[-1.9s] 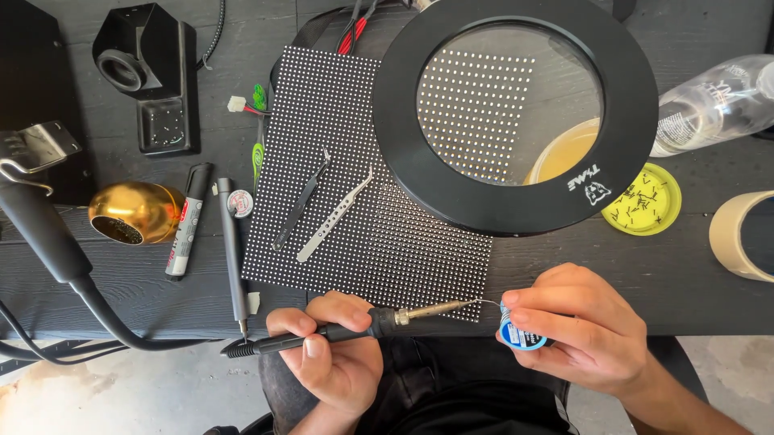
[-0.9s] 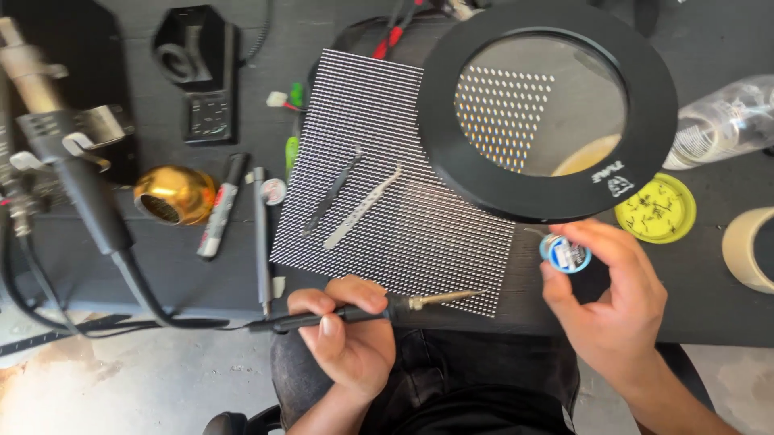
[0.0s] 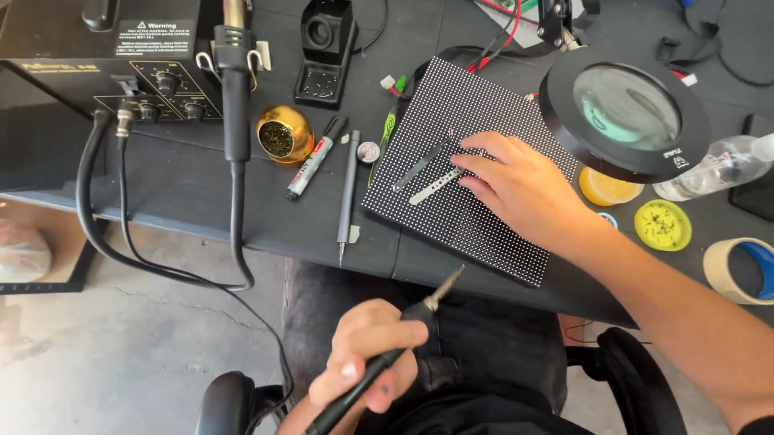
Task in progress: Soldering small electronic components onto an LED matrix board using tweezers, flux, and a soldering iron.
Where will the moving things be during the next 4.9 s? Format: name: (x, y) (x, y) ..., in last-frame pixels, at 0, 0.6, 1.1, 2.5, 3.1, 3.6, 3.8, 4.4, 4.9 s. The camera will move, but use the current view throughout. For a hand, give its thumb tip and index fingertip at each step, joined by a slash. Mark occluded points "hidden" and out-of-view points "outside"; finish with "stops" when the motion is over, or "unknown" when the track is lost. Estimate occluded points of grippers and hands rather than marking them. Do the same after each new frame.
black-handled soldering iron: (393, 348) (471, 321) (562, 308) (562, 268) (564, 263) (559, 268) (561, 267) (550, 281) (553, 281)
silver tweezers: (438, 185) (625, 272) (638, 347) (607, 324) stops
left hand: (388, 383)/(345, 368) (462, 339)/(472, 341) (549, 304)/(558, 323) (561, 266)/(567, 291) (567, 261)/(562, 290) (563, 271)/(555, 292) (564, 263)/(557, 295) (540, 277)/(536, 304) (544, 278)/(544, 301)
right hand: (467, 180)/(458, 160) (610, 262)/(584, 244) (615, 291)/(593, 275) (585, 281)/(591, 266) stops

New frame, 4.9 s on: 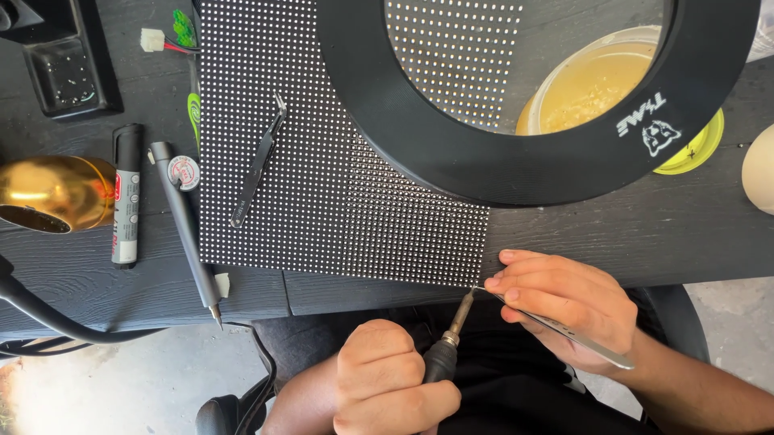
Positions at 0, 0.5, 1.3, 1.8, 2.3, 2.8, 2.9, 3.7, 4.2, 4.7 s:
left hand: (415, 375)/(430, 393) (411, 371)/(430, 395) (420, 386)/(449, 389) (421, 385)/(448, 389) (421, 395)/(447, 391) (420, 391)/(448, 391) (422, 394)/(446, 388) (415, 378)/(395, 428) (418, 383)/(405, 426) (422, 390)/(438, 394)

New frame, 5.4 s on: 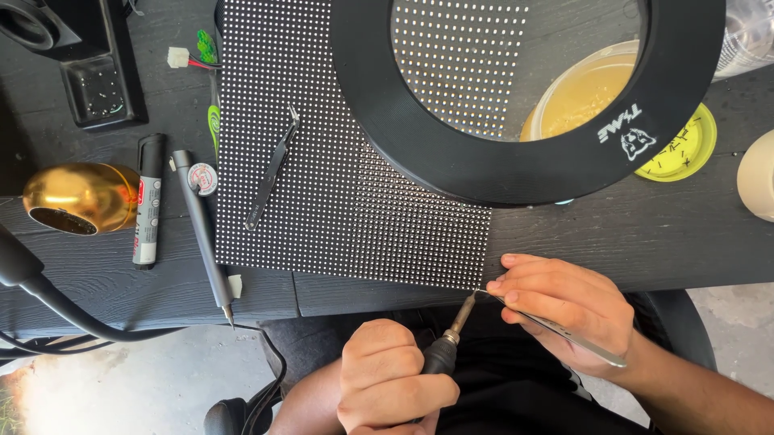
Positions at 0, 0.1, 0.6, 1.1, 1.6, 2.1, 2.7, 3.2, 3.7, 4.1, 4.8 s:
black-handled soldering iron: (440, 355) (440, 356) (440, 355) (437, 355) (436, 357) (407, 380) (404, 433) outside outside outside outside
silver tweezers: (555, 327) (555, 327) (554, 327) (553, 326) (552, 325) (555, 330) (584, 317) (549, 355) outside outside (477, 400)
left hand: (421, 391)/(430, 399) (419, 390)/(424, 402) (417, 381)/(398, 422) (413, 378)/(401, 425) (415, 383)/(411, 425) (406, 413)/(418, 407) outside outside outside outside (537, 422)/(545, 418)
right hand: (507, 317)/(507, 300) (507, 317)/(507, 300) (508, 318)/(508, 300) (506, 318)/(506, 300) (505, 317)/(505, 300) (508, 319)/(509, 302) (538, 323)/(533, 303) (519, 351)/(514, 344) (522, 434)/(516, 381) outside outside

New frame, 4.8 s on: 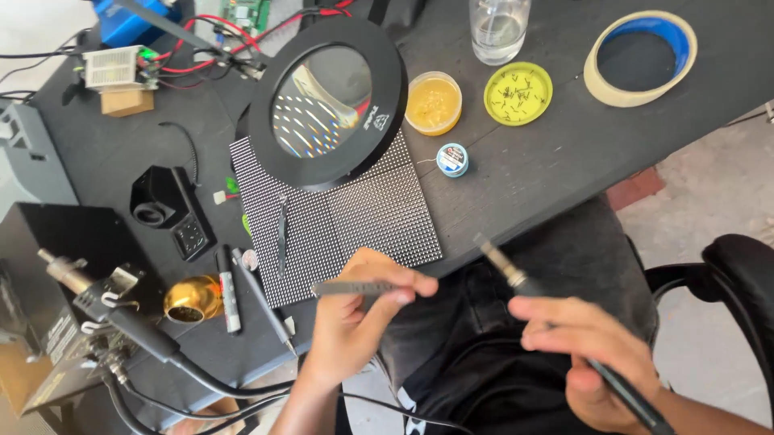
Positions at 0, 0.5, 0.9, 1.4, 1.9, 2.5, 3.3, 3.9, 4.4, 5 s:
black-handled soldering iron: (568, 329) (505, 305) (500, 301) (492, 293) (490, 289) (490, 293) (490, 294) (525, 312) (276, 397) (176, 386)
silver tweezers: (360, 288) (394, 266) (391, 285) (393, 290) (393, 290) (394, 289) (396, 292) (329, 281) (148, 314) (155, 325)
left hand: (406, 292)/(414, 290) (410, 245)/(398, 226) (413, 243)/(408, 233) (413, 244)/(409, 234) (414, 243)/(410, 232) (414, 241)/(410, 231) (415, 245)/(412, 235) (320, 269)/(306, 262) (114, 343)/(110, 322) (98, 352)/(104, 351)
right hand: (591, 386)/(536, 340) (528, 358)/(525, 350) (517, 349)/(520, 341) (508, 340)/(511, 330) (512, 330)/(509, 326) (506, 337)/(510, 328) (511, 338)/(511, 334) (548, 369)/(521, 346) (265, 406)/(256, 407) (154, 393)/(154, 401)

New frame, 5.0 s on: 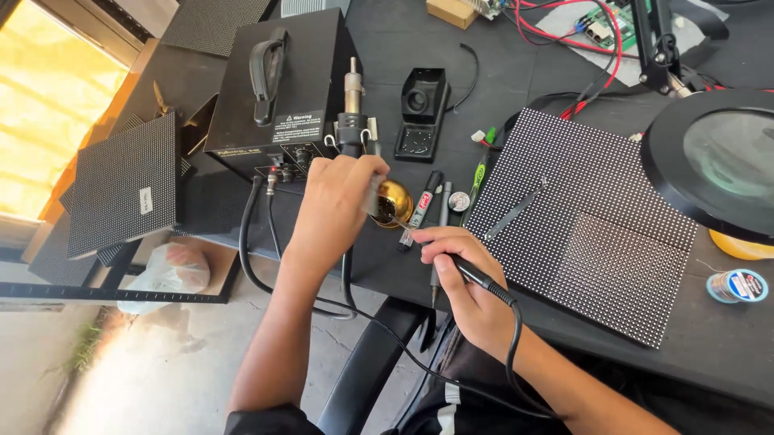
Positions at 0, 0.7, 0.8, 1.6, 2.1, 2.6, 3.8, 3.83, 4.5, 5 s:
black-handled soldering iron: (460, 263) (425, 257) (432, 252) (765, 434) outside outside (746, 358) (744, 357) (734, 362) (731, 362)
blue solder wire spool: (737, 286) (737, 286) (737, 286) (737, 286) (737, 286) (738, 282) (599, 285) (599, 284) (604, 283) (606, 282)
silver tweezers: (374, 187) (375, 202) (374, 202) (483, 253) (585, 240) (562, 247) stops
left hand: (375, 177)/(384, 180) (360, 191)/(381, 193) (358, 193)/(380, 194) (520, 256)/(506, 248) (586, 244)/(615, 253) (767, 319)/outside (657, 270)/(645, 269) stops
right hand: (441, 253)/(421, 257) (409, 246)/(395, 245) (409, 242)/(394, 240) outside outside outside outside/(772, 368) outside/(770, 368) (773, 377)/(762, 372) (770, 379)/(758, 373)

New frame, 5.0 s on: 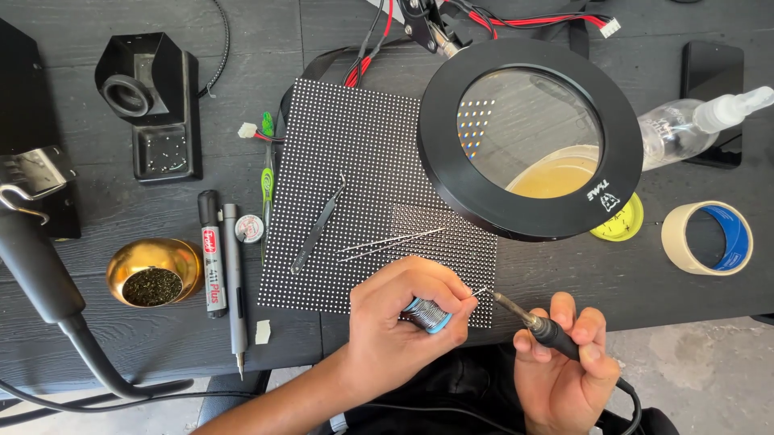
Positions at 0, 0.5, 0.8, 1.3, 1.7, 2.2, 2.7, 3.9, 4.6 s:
black-handled soldering iron: (555, 336) (556, 338) (572, 334) (612, 388) (625, 408) (583, 406) (572, 397) (565, 386) (575, 377)
blue solder wire spool: (427, 314) (420, 313) (402, 263) (397, 217) (415, 213) hidden hidden hidden hidden
silver tweezers: (391, 243) (391, 243) (391, 243) (391, 243) (406, 246) (448, 328) (442, 317) (450, 341) (452, 337)
left hand: (473, 299)/(453, 310) (467, 297)/(447, 311) (426, 271)/(426, 250) (409, 240)/(406, 226) (419, 262)/(435, 247) (541, 327)/(533, 309) (521, 298)/(535, 295) (529, 313)/(534, 309) (532, 312)/(535, 308)
right hand: (586, 343)/(577, 344) (588, 346)/(578, 345) (601, 349)/(594, 348) (599, 399)/(626, 393) outside/(636, 416) outside/(589, 424) (590, 428)/(580, 414) (589, 427)/(571, 405) (601, 420)/(579, 397)

